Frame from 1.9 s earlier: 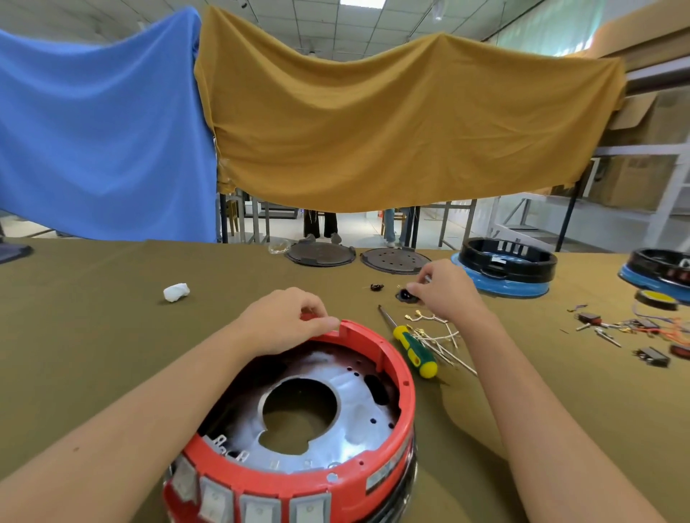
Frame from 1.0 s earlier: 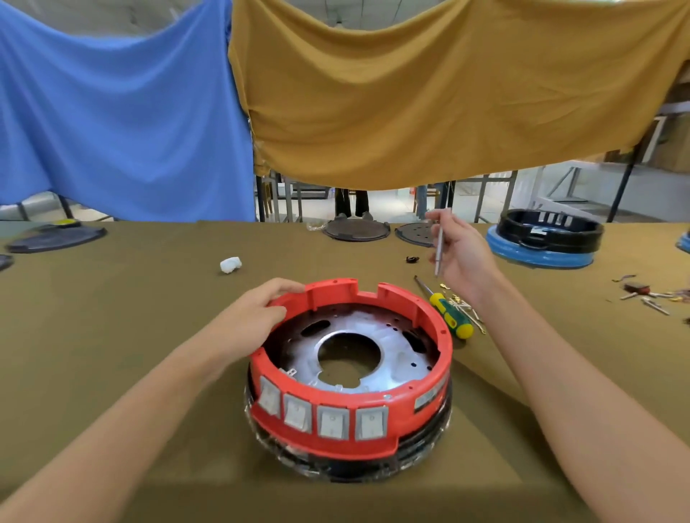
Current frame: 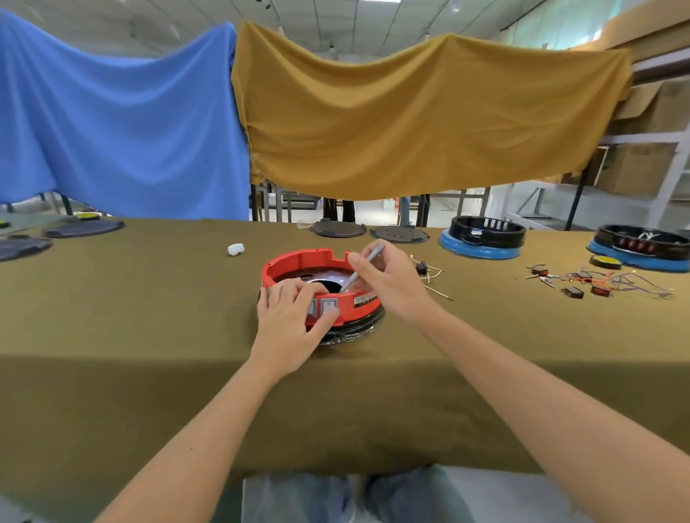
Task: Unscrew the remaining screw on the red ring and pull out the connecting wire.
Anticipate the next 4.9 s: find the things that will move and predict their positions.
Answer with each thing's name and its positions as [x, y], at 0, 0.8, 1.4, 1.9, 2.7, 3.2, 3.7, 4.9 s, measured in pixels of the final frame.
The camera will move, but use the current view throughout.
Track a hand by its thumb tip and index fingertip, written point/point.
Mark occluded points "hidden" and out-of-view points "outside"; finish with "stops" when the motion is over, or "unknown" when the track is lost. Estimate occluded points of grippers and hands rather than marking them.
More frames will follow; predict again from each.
slim metal prying tool: [362, 266] [342, 264] [341, 261] [343, 264] stops
right hand: [350, 257]/[359, 265] [325, 257]/[339, 265] [326, 252]/[338, 265] [329, 256]/[339, 274] [323, 256]/[335, 267] [328, 252]/[338, 266] [332, 253]/[339, 272] [328, 253]/[337, 275]

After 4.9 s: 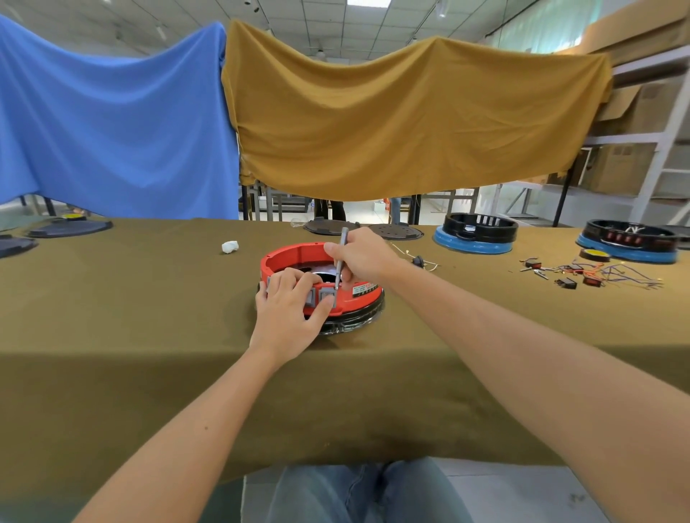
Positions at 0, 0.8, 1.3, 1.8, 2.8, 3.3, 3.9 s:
slim metal prying tool: [341, 257] [342, 258] [322, 259] [320, 259] [316, 260] [349, 254] [343, 258]
right hand: [328, 243]/[337, 265] [329, 242]/[338, 264] [304, 247]/[321, 263] [304, 247]/[320, 263] [302, 249]/[319, 270] [333, 244]/[342, 260] [330, 243]/[338, 265]

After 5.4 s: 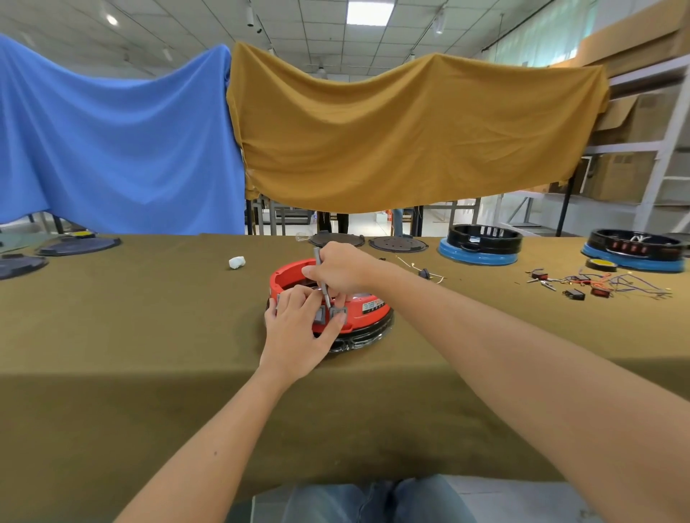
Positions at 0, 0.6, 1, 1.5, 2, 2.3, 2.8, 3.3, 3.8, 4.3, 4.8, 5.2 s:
red ring housing with black base: [330, 304] [331, 302] [332, 303] [332, 304] [332, 302] [331, 304] [331, 304] [331, 303] [287, 315] stops
slim metal prying tool: [322, 277] [350, 270] [357, 269] [359, 269] [353, 272] [356, 273] [354, 273] [376, 290] [368, 326] [360, 323] [355, 318] [352, 323]
gray rocker switch: [337, 313] [337, 313] [344, 312] [344, 312] [344, 312] [344, 313] [344, 313] [351, 307] [351, 307] [357, 302] stops
left hand: [340, 312]/[331, 302] [331, 310]/[329, 296] [341, 320]/[332, 317] [339, 322]/[330, 317] [339, 321]/[329, 317] [338, 322]/[330, 318] [339, 323]/[329, 318] [326, 308]/[334, 291] [346, 296]/[335, 298] [349, 295]/[341, 304] stops
right hand: [310, 267]/[326, 285] [335, 258]/[345, 272] [341, 257]/[352, 272] [345, 257]/[354, 280] [339, 259]/[352, 276] [342, 259]/[351, 279] [339, 257]/[351, 279] [373, 293]/[372, 289] [372, 329]/[369, 327] [362, 326]/[361, 327] [352, 312]/[353, 314] [355, 320]/[348, 323]

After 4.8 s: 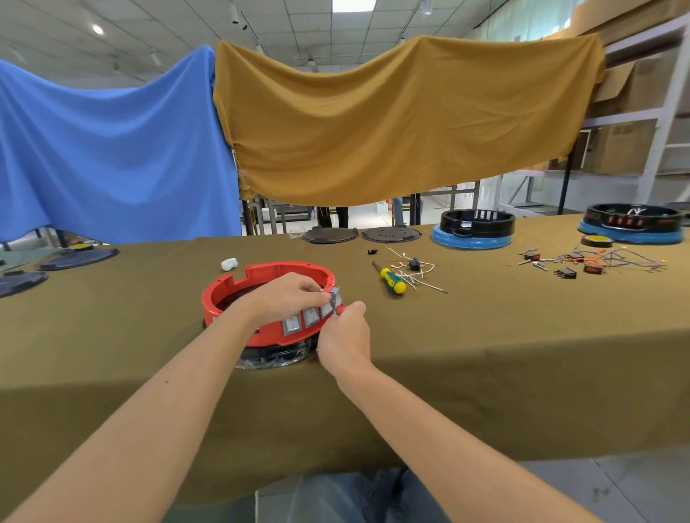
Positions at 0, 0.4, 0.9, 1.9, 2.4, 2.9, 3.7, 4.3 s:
slim metal prying tool: [339, 313] [334, 318] [338, 310] [362, 309] [347, 296] [364, 293] [367, 290] [370, 287]
gray rocker switch: [335, 298] [335, 298] [334, 298] [333, 298] [333, 292] [346, 297] [350, 292] [350, 285]
left hand: [331, 291]/[327, 302] [330, 292]/[328, 304] [330, 294]/[318, 307] [330, 293]/[319, 312] [330, 295]/[317, 311] [330, 296]/[312, 308] [326, 300]/[323, 307] [325, 300]/[310, 307]
right hand: [335, 307]/[336, 309] [338, 315]/[330, 318] [345, 310]/[340, 312] [360, 315]/[357, 300] [333, 295]/[331, 291] [353, 298]/[345, 299] [351, 301]/[350, 301] [355, 298]/[350, 291]

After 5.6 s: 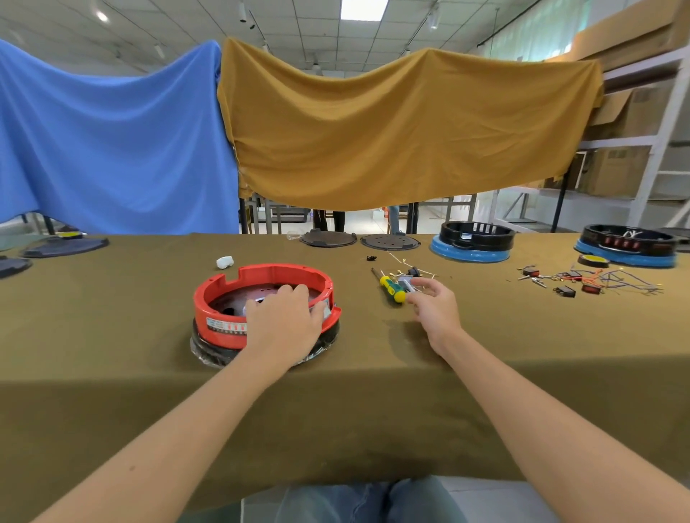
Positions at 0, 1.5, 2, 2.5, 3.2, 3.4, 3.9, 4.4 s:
red ring housing with black base: [265, 315] [299, 297] stops
slim metal prying tool: [410, 286] [340, 268] [323, 261] [325, 263] [317, 265] [315, 264] [320, 264] [322, 266]
right hand: [407, 296]/[408, 281] [332, 264]/[330, 270] [312, 258]/[318, 271] [317, 264]/[323, 278] [308, 263]/[313, 272] [306, 263]/[313, 274] [309, 259]/[316, 273] [311, 261]/[317, 276]

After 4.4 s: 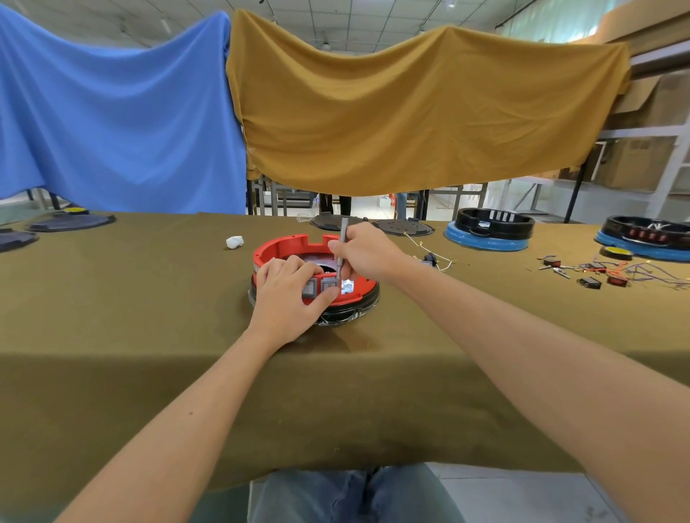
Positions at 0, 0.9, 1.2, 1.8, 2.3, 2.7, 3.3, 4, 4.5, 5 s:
slim metal prying tool: [342, 246] [344, 243] [342, 243] [345, 240] [341, 247] [341, 241] [326, 249] [322, 246] [312, 248] [342, 241]
right hand: [330, 240]/[337, 257] [332, 234]/[338, 251] [330, 235]/[334, 252] [335, 234]/[337, 253] [343, 244]/[345, 257] [332, 235]/[340, 253] [315, 243]/[321, 257] [312, 241]/[320, 256] [311, 251]/[319, 267] [332, 236]/[338, 253]

